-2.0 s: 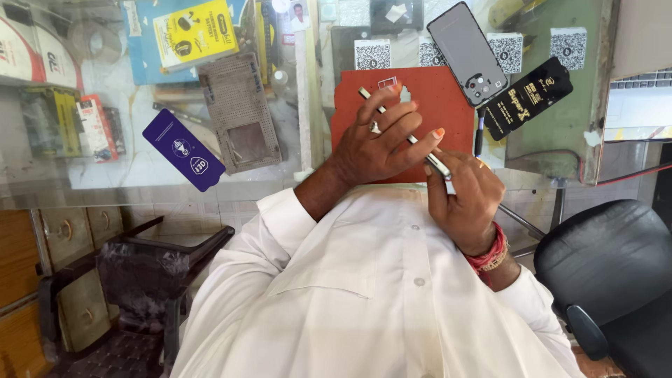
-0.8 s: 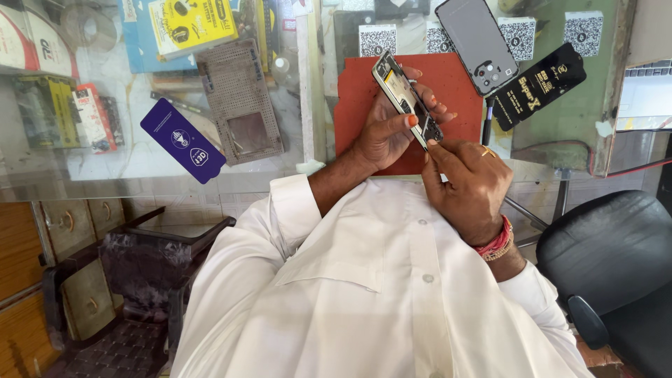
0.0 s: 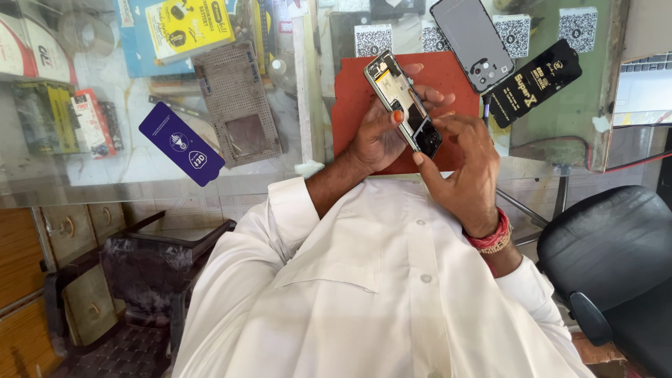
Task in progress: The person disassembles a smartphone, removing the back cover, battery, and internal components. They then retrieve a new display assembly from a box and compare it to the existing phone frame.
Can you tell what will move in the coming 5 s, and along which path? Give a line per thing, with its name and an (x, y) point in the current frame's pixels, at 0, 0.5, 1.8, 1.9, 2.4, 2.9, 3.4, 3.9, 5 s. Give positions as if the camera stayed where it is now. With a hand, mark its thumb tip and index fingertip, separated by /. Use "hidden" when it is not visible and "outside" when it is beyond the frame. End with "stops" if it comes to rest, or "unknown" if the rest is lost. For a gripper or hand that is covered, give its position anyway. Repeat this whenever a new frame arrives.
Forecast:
smartphone with exposed internals: (403, 105) (413, 111) (398, 119) (398, 119) (412, 114) (416, 112) (415, 116) (410, 106) (419, 101)
left hand: (398, 113)/(418, 68) (406, 134)/(437, 80) (338, 89)/(424, 91) (341, 90)/(425, 94) (370, 80)/(405, 54) (379, 78)/(411, 54) (380, 77)/(436, 81) (380, 65)/(427, 58) (408, 72)/(424, 55)
right hand: (418, 154)/(439, 123) (408, 158)/(434, 112) (402, 169)/(432, 120) (402, 168)/(431, 119) (413, 163)/(439, 114) (421, 159)/(444, 116) (406, 163)/(432, 120) (397, 152)/(426, 110) (437, 151)/(437, 140)

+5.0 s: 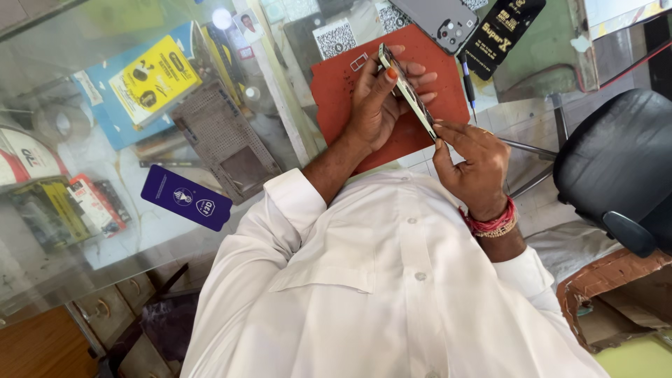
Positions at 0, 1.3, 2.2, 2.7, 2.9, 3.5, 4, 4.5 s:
left hand: (390, 71)/(400, 50) (396, 82)/(388, 38) (398, 90)/(396, 42) (397, 93)/(400, 45) (395, 93)/(395, 47) (396, 113)/(392, 56) (415, 121)/(388, 62) (423, 120)/(399, 61)
right hand: (440, 137)/(437, 126) (436, 145)/(438, 136) (433, 142)/(437, 141) (423, 136)/(432, 138) (417, 135)/(427, 142) (410, 127)/(422, 132) (415, 135)/(422, 124) (413, 121)/(415, 105)

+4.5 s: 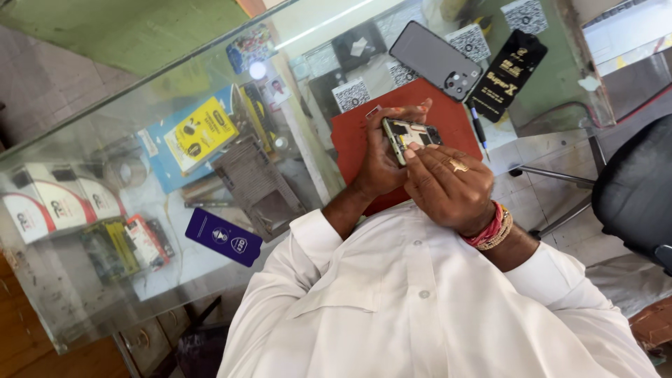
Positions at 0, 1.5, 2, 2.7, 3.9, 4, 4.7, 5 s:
left hand: (426, 160)/(399, 111) (439, 162)/(407, 127) (440, 162)/(413, 135) (437, 155)/(426, 144) (402, 138)/(401, 92) (402, 136)/(398, 88) (402, 129)/(392, 85) (405, 129)/(395, 87)
right hand: (411, 162)/(411, 149) (423, 175)/(424, 166) (428, 173)/(431, 176) (426, 174)/(427, 164) (429, 177)/(437, 175) (434, 177)/(440, 172) (446, 170)/(446, 168) (445, 171)/(445, 167)

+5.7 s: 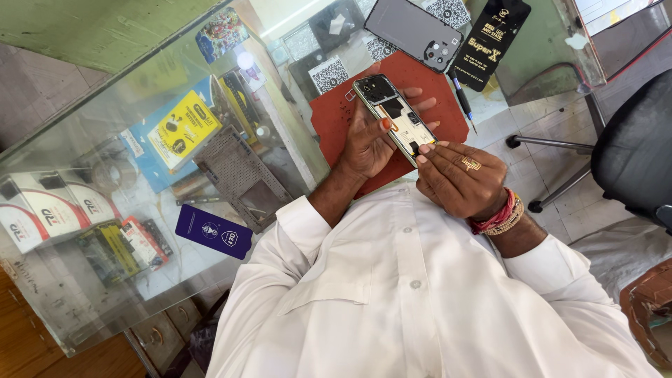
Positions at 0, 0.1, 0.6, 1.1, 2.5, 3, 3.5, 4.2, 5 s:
left hand: (387, 120)/(379, 65) (386, 119)/(375, 63) (393, 126)/(358, 62) (401, 129)/(362, 70) (415, 142)/(376, 79) (415, 145)/(371, 80) (403, 132)/(377, 83) (392, 123)/(381, 92) (412, 127)/(369, 91)
right hand: (422, 160)/(421, 153) (421, 158)/(421, 151) (427, 155)/(428, 143) (421, 145)/(426, 140) (408, 139)/(408, 126) (393, 137)/(390, 117) (380, 134)/(387, 125) (369, 144)/(374, 132) (371, 148)/(379, 145)

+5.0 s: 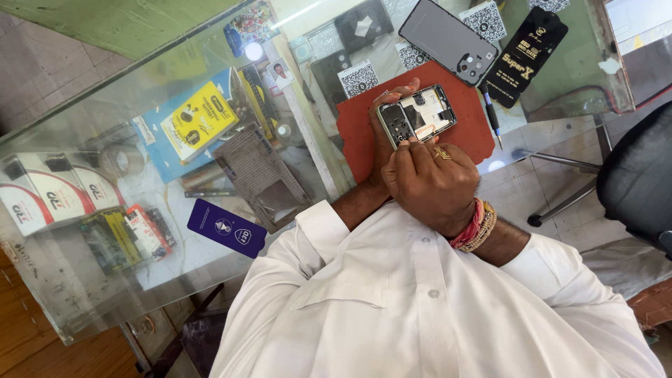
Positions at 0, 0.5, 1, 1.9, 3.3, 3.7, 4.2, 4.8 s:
smartphone with exposed internals: (417, 117) (412, 115) (422, 120) (416, 129) stops
left hand: (438, 134)/(400, 94) (435, 135)/(398, 101) (435, 143)/(402, 93) (384, 101)/(409, 71) (369, 103)/(415, 75) (368, 106)/(410, 76) (369, 105)/(410, 73) (380, 116)/(403, 73)
right hand: (399, 152)/(407, 149) (400, 150)/(411, 170) (440, 137)/(452, 137) (449, 173)/(445, 167) (445, 179)/(435, 169) (432, 183)/(427, 174) (433, 182)/(427, 169) (446, 164)/(449, 165)

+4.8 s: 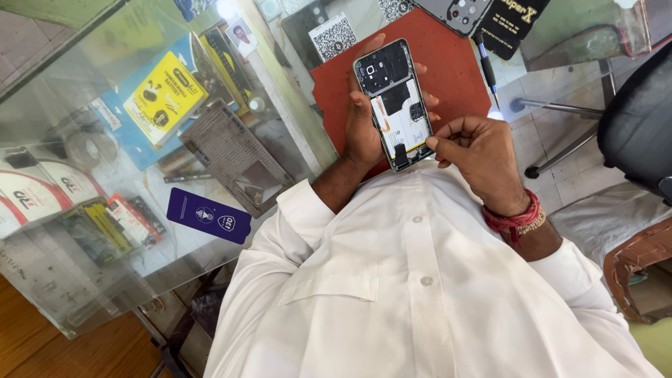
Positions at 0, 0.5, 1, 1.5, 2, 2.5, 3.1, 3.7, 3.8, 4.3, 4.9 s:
smartphone with exposed internals: (395, 105) (397, 107) (398, 113) (401, 112) (406, 104) (402, 106) (410, 107) (412, 107) (413, 109) (413, 114) (418, 116)
left hand: (352, 97)/(379, 40) (356, 98)/(386, 41) (356, 98)/(386, 48) (368, 98)/(386, 50) (420, 116)/(417, 79) (416, 116)/(415, 84) (421, 118)/(414, 86) (422, 119)/(416, 86) (422, 120)/(417, 85) (420, 125)/(422, 95) (424, 128)/(426, 96)
right hand: (431, 141)/(435, 141) (431, 142)/(435, 149) (433, 142)/(440, 141) (435, 136)/(443, 127) (438, 128)/(451, 125) (432, 117)/(444, 108) (434, 104)/(455, 91) (440, 104)/(464, 89) (442, 104)/(466, 90) (444, 111)/(466, 97) (441, 117)/(453, 96)

